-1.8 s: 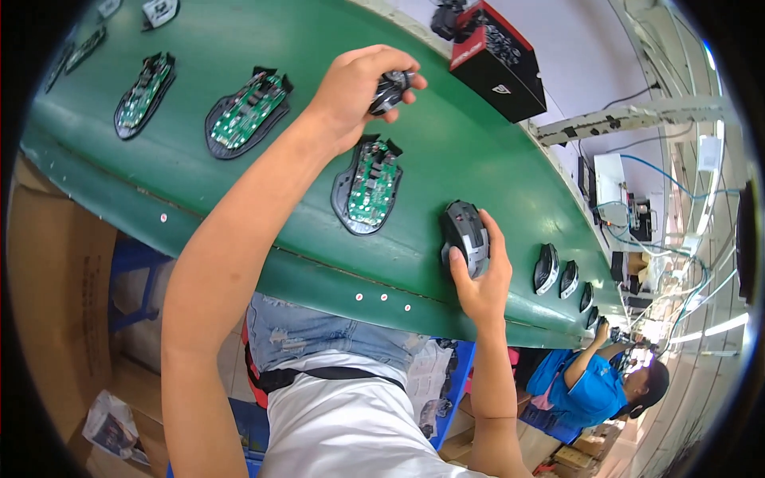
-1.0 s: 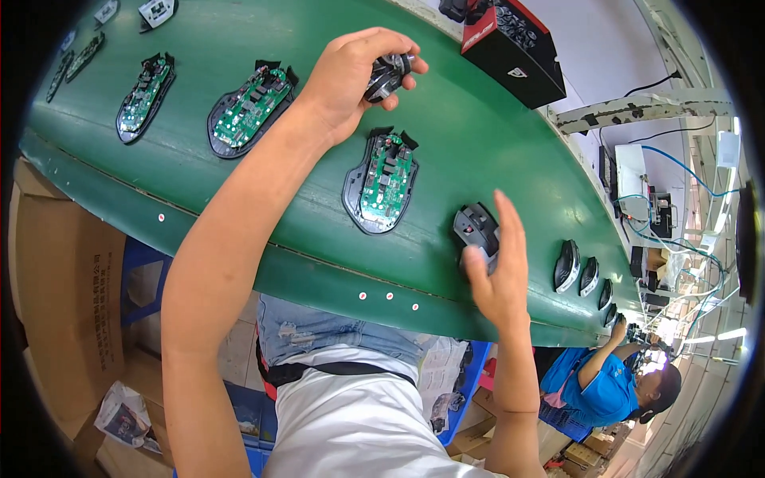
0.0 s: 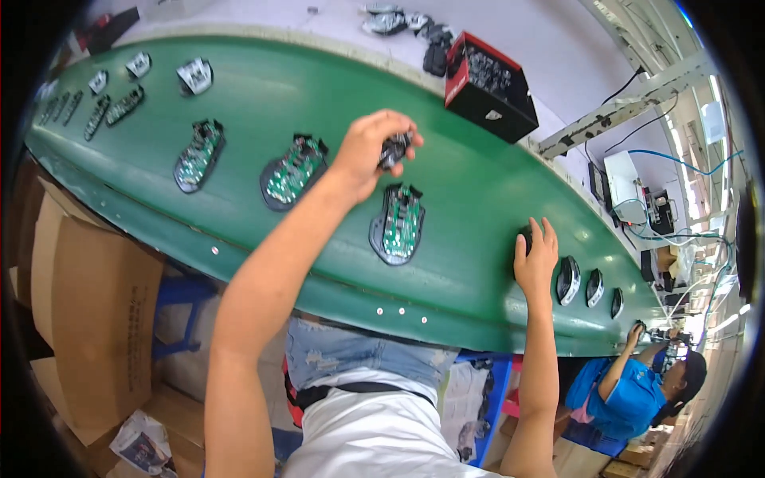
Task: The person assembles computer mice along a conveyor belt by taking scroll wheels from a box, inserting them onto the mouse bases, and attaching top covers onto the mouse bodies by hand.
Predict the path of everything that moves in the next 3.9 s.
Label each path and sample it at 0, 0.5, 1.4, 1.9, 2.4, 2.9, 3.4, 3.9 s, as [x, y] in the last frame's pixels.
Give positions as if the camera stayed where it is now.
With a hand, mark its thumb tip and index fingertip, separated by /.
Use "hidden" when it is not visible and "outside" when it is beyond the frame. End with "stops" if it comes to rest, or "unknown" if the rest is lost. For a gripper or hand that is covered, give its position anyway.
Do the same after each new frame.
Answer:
black and silver assembled mouse: [525, 245] [548, 267] stops
bunch of black scroll wheels: [393, 149] [386, 166] [377, 153] [380, 155] [382, 156] [381, 154] [383, 166] [395, 198]
black scroll wheel: hidden hidden [405, 197] [417, 201] [423, 204] [419, 202] [427, 202] [418, 197]
left hand: [405, 120]/[411, 128] [394, 132]/[405, 143] [385, 123]/[392, 132] [394, 124]/[398, 134] [396, 123]/[400, 132] [397, 124]/[400, 133] [400, 135]/[405, 145] [416, 178]/[416, 188]
right hand: [524, 235]/[534, 216] [380, 193]/[393, 165] [421, 206]/[418, 194] [423, 210]/[418, 194] [427, 215]/[426, 190] [427, 203]/[421, 184] [429, 210]/[438, 193] [428, 204]/[430, 191]

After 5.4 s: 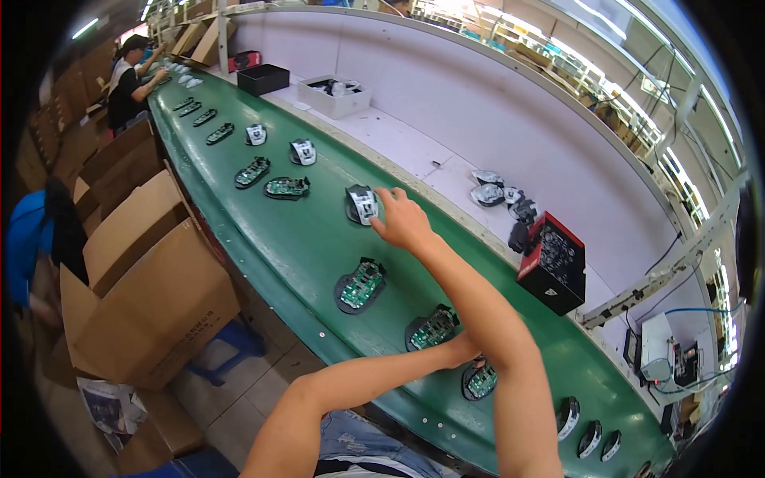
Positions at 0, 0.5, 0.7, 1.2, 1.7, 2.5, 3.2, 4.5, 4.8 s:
bunch of black scroll wheels: hidden hidden hidden [473, 323] [477, 354] [470, 352] [482, 347] [489, 327] [486, 338]
mouse base with green circuit board: [480, 379] [477, 380] [475, 380] [475, 380] [475, 380] [485, 390] [499, 403] [513, 413] [519, 400]
black and silver mouse top cover: [361, 204] [359, 207] [407, 207] [515, 390] [513, 379] [494, 385] [503, 394] [517, 406] [524, 394]
left hand: [503, 339]/[503, 342] [498, 319]/[499, 321] [492, 323]/[496, 317] [488, 309]/[487, 313] [485, 361]/[480, 357] [489, 334]/[487, 340] [497, 329]/[496, 338] [500, 334]/[498, 344] [497, 330]/[494, 339]
right hand: [371, 222]/[375, 192] [357, 214]/[361, 193] [420, 200]/[399, 189] [517, 388]/[522, 365] [518, 376]/[524, 359] [491, 388]/[521, 368] [512, 369]/[520, 355] [510, 376]/[505, 363] [526, 373]/[523, 360]

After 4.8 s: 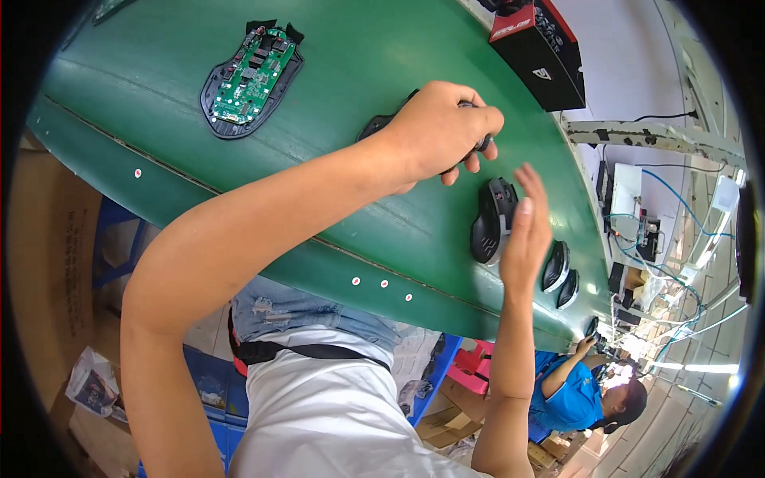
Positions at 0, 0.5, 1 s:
bunch of black scroll wheels: [477, 134] [457, 143] [440, 129]
left hand: [500, 124]/[490, 137] [494, 115]/[495, 130] [472, 98]/[471, 121]
right hand: [529, 199]/[518, 174] [534, 190]/[554, 164] [492, 156]/[514, 129]

